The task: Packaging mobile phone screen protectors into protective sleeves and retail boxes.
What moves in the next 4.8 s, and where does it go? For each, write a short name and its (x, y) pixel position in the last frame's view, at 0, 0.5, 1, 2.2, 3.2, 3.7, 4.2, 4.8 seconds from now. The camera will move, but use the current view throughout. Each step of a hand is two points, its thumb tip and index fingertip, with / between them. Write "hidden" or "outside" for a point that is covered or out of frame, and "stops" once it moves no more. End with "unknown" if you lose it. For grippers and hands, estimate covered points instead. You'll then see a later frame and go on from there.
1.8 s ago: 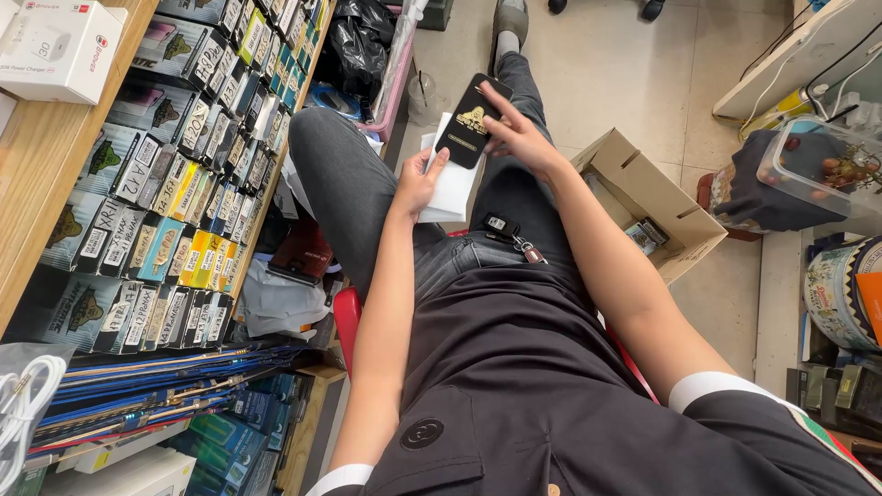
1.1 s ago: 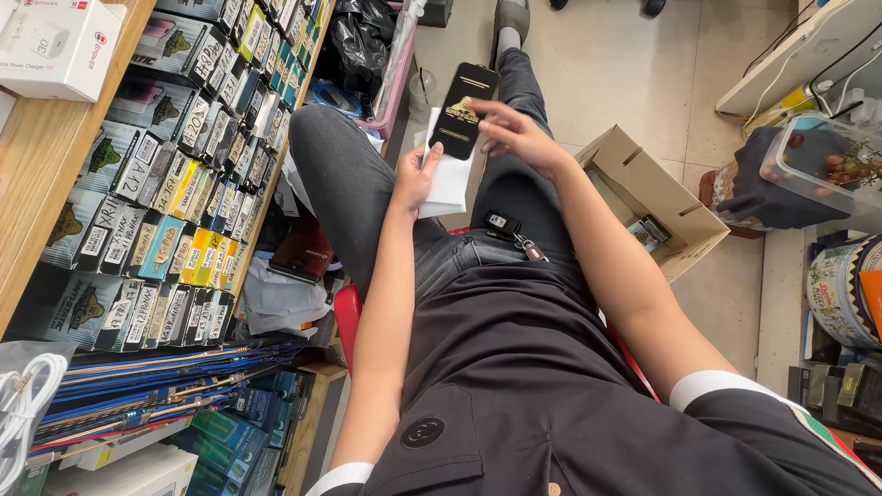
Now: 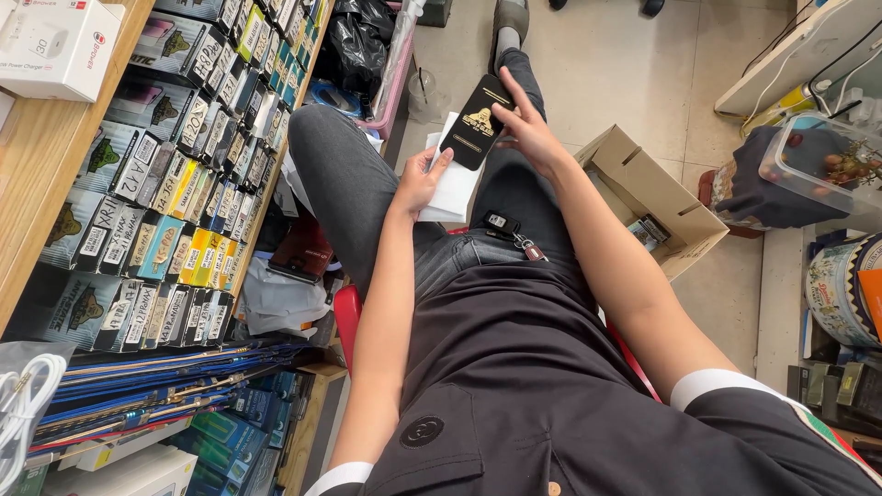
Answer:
black screen protector with gold logo: (477, 121) (455, 108) (479, 124) (477, 120) (461, 109) (467, 115) (465, 113) (476, 129)
right hand: (495, 106)/(501, 70) (466, 174)/(445, 154) (495, 108)/(502, 73) (462, 164)/(445, 138) (471, 151)/(456, 146) (476, 136)/(464, 104) (491, 111)/(486, 85) (477, 128)/(479, 122)

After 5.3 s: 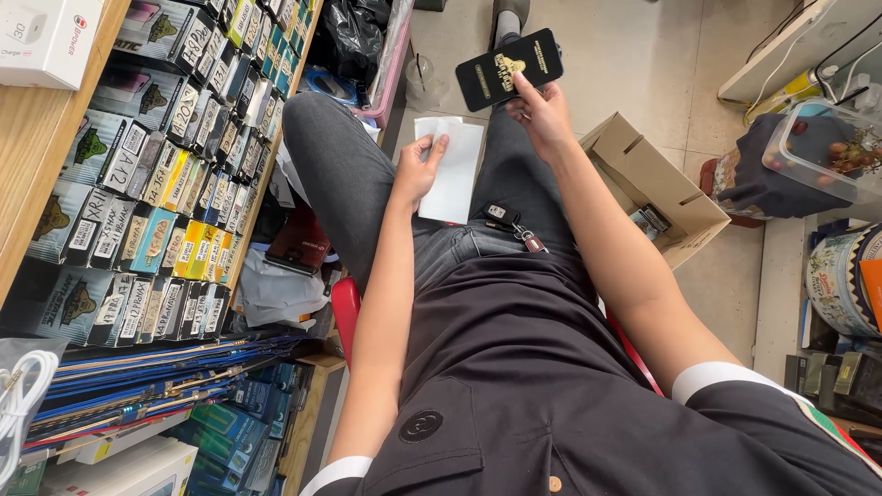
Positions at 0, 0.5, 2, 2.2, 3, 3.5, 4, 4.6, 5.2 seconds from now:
black screen protector with gold logo: (509, 69) (484, 95) hidden hidden hidden hidden hidden hidden hidden
white translucent sleeve: (451, 171) (451, 173) (485, 127) (567, 84) hidden hidden hidden hidden hidden
white translucent sleeve: hidden hidden (437, 163) (439, 159) (442, 152) (443, 156) (450, 170) stops
left hand: (446, 138)/(439, 133) (445, 137)/(455, 140) (423, 131)/(436, 126) (427, 139)/(422, 114) (439, 130)/(435, 124) (444, 138)/(435, 148) (464, 152)/(458, 141) (459, 145)/(455, 162) (449, 140)/(451, 157)
right hand: (515, 74)/(523, 81) (486, 106)/(490, 105) (506, 99)/(510, 70) (624, 68)/(630, 69) (627, 234)/(652, 235) (491, 89)/(484, 92) (472, 132)/(471, 135) (487, 96)/(489, 102) (500, 83)/(501, 95)

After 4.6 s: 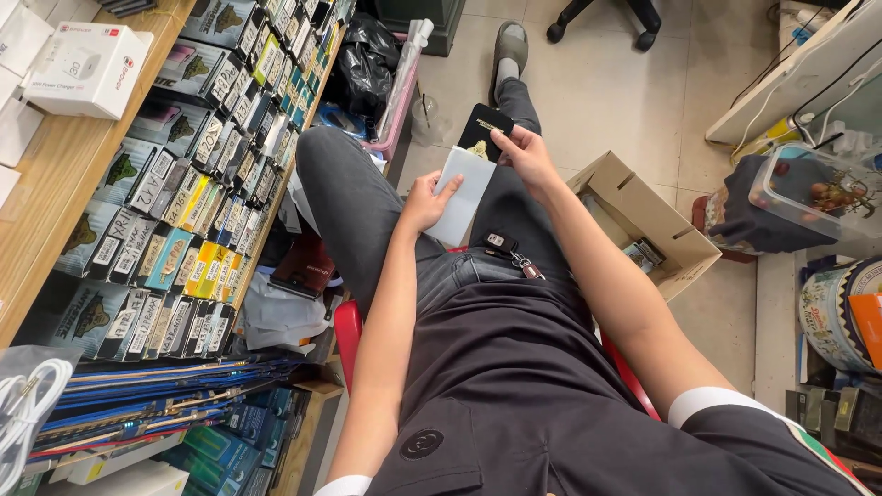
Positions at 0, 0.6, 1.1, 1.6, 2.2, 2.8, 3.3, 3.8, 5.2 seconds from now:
black screen protector with gold logo: (482, 138) (484, 142) (472, 135) (480, 142) (478, 143) (471, 137) (463, 134) (464, 131) (479, 141)
left hand: (465, 175)/(460, 191) (455, 170)/(456, 187) (448, 163)/(452, 178) (451, 171)/(458, 170) (454, 163)/(457, 178) (447, 164)/(452, 178) (438, 165)/(443, 168) (438, 164)/(445, 164) (449, 170)/(456, 173)
right hand: (491, 131)/(493, 137) (503, 121)/(504, 131) (460, 162)/(441, 150) (500, 124)/(502, 95) (490, 130)/(495, 102) (468, 163)/(455, 146) (472, 172)/(456, 141) (487, 148)/(472, 132) (466, 175)/(447, 158)

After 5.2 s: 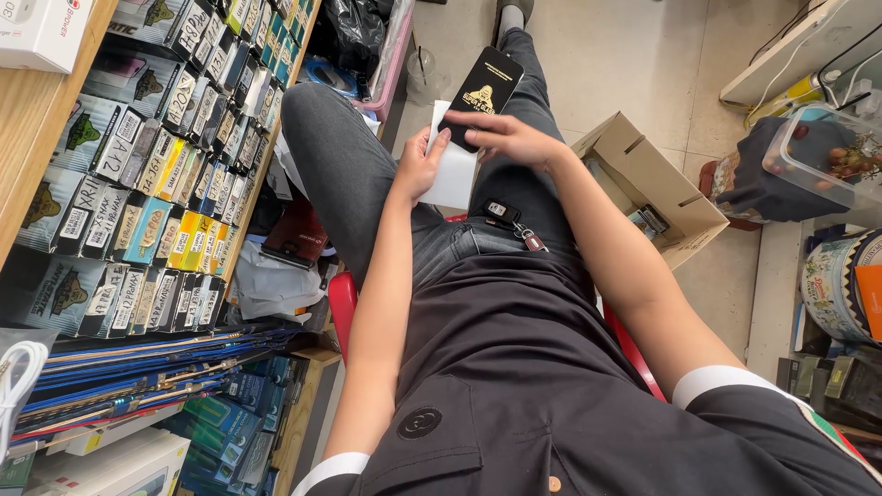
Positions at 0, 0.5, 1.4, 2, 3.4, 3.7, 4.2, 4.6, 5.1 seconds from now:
black screen protector with gold logo: (481, 98) (472, 93) (479, 102) (481, 105) (463, 88) (460, 86) (480, 102) stops
right hand: (467, 136)/(446, 117) (471, 137)/(457, 102) (491, 100)/(500, 47) (493, 96)/(492, 57) (468, 157)/(445, 129) (475, 138)/(457, 125) (479, 123)/(475, 74) (476, 117)/(466, 90) (462, 150)/(446, 112)

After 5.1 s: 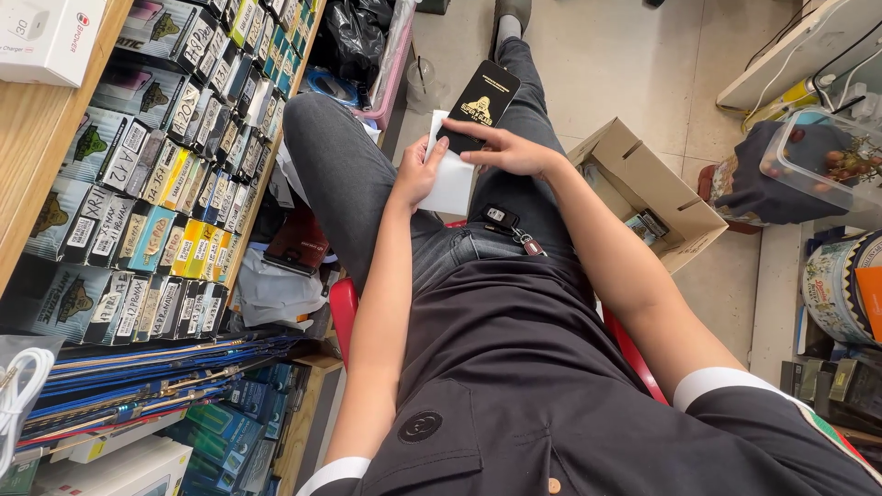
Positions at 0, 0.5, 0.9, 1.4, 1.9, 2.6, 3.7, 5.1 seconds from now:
black screen protector with gold logo: (478, 107) (482, 112) (462, 98) (467, 102) (473, 109) (483, 116) (481, 105) (481, 97)
right hand: (460, 157)/(444, 120) (492, 103)/(503, 58) (462, 168)/(441, 139) (493, 105)/(492, 70) (461, 153)/(447, 110) (496, 99)/(503, 58) (491, 106)/(485, 105) (487, 108)/(486, 102)

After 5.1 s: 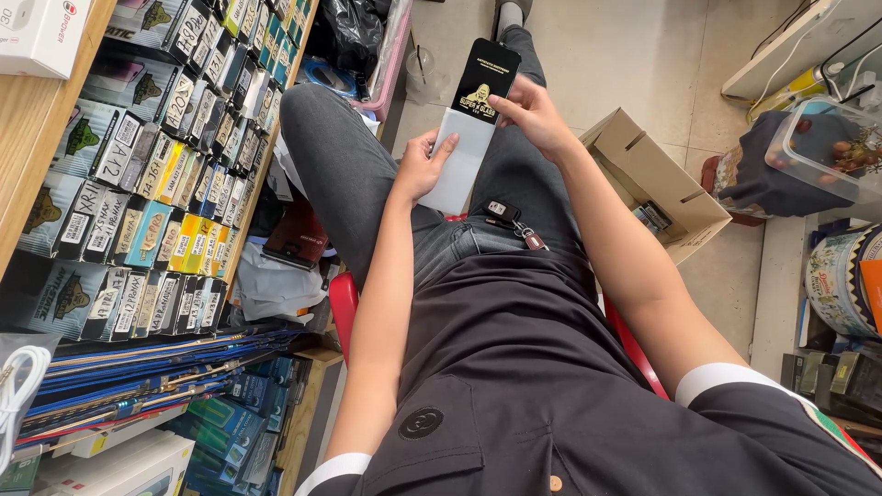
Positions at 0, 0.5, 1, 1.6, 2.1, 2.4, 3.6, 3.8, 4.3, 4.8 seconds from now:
white translucent sleeve: (458, 161) (454, 158) (454, 118) (630, 100) (597, 219) (580, 207) hidden hidden hidden hidden
stack of white sleeved protectors: hidden hidden (587, 215) (587, 215) (587, 215) (587, 215) (573, 215) (570, 214) (605, 199) (650, 106)
left hand: (456, 135)/(463, 134) (455, 131)/(460, 132) (444, 98)/(454, 110) (406, 58)/(407, 65) (434, 73)/(415, 71) (435, 72)/(412, 71) (406, 90)/(387, 91) (407, 89)/(388, 90) (404, 89)/(386, 91) (414, 46)/(425, 59)
right hand: (489, 99)/(487, 93) (481, 105)/(482, 66) (464, 88)/(460, 72) (664, 98)/(677, 87) (613, 234)/(632, 228) (599, 217)/(630, 205) (565, 208)/(573, 191) (569, 210)/(573, 201) (600, 189)/(612, 177) (657, 67)/(655, 77)

